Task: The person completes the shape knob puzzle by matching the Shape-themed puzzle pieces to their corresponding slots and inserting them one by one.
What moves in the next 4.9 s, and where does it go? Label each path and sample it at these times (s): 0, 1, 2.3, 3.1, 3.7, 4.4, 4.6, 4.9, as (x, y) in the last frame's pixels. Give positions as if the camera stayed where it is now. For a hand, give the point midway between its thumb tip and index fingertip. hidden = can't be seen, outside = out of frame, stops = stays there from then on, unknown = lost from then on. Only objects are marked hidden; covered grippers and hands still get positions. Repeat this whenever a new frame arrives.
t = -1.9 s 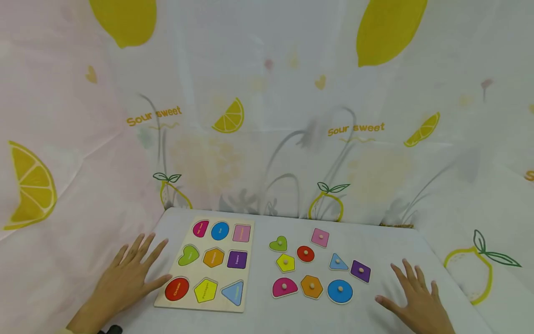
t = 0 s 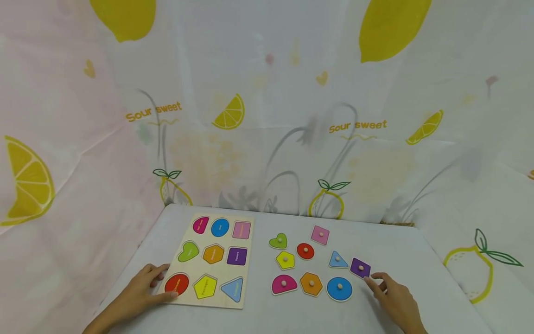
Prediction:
light blue triangle puzzle piece: (337, 261) (337, 261) (336, 261) (334, 262) (324, 263) (311, 267) (306, 269) (300, 270)
right hand: (364, 280) (348, 267) (334, 262) (333, 262) (321, 263) (307, 268) (304, 270) (298, 271)

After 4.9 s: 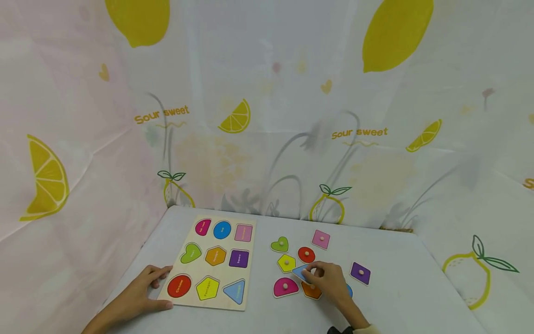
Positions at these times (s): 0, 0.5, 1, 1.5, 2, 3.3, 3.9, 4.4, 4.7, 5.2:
light blue triangle puzzle piece: (302, 273) (292, 275) (279, 278) (264, 282) (249, 286) (234, 292) stops
right hand: (299, 274) (289, 276) (276, 278) (261, 282) (246, 284) (231, 292) (231, 291) (252, 276) (266, 269) (282, 263)

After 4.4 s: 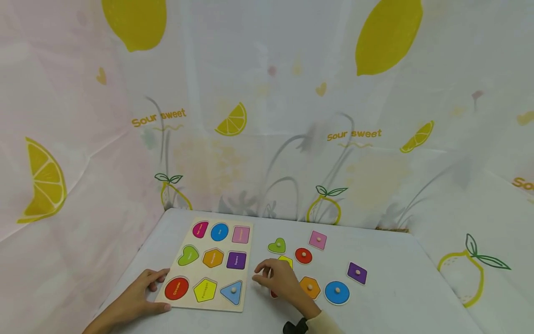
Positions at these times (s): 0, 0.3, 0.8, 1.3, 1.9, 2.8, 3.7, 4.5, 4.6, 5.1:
yellow pentagon puzzle piece: (286, 261) (286, 261) (284, 265) (284, 265) (283, 264) (283, 264) (270, 267) (250, 271) (248, 273) (235, 277)
right hand: (249, 277) (263, 270) (279, 264) (282, 264) (280, 265) (279, 265) (264, 268) (245, 273) (242, 274) (229, 278)

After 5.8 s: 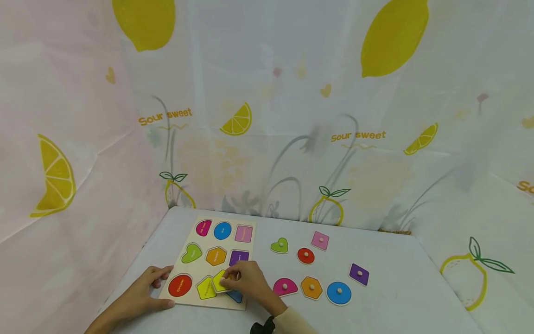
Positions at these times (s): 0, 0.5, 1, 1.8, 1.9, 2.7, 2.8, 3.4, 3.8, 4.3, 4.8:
yellow pentagon puzzle piece: (222, 282) (211, 286) stops
right hand: (216, 283) (205, 288) (203, 289) (200, 289) (201, 289) (235, 267) (246, 263) (288, 254) (299, 254) stops

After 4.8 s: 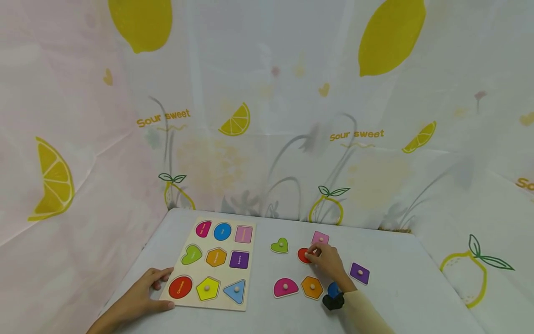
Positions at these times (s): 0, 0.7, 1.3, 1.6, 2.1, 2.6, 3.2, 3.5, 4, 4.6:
red oval puzzle piece: (306, 255) (306, 255) (296, 259) (288, 259) (272, 259) (254, 264) (234, 270) (222, 275) (203, 282) (186, 286)
right hand: (303, 256) (302, 257) (293, 261) (284, 261) (268, 261) (249, 265) (228, 271) (216, 276) (198, 282) (181, 287)

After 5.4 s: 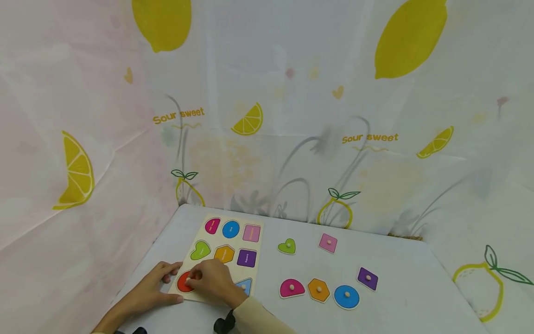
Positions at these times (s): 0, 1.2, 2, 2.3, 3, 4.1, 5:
purple square puzzle piece: (368, 278) (368, 278) (368, 278) (368, 278) (368, 279) (367, 278) (348, 272)
right hand: (181, 282) (258, 259) (342, 267) (356, 274) (364, 278) (364, 280) (345, 273)

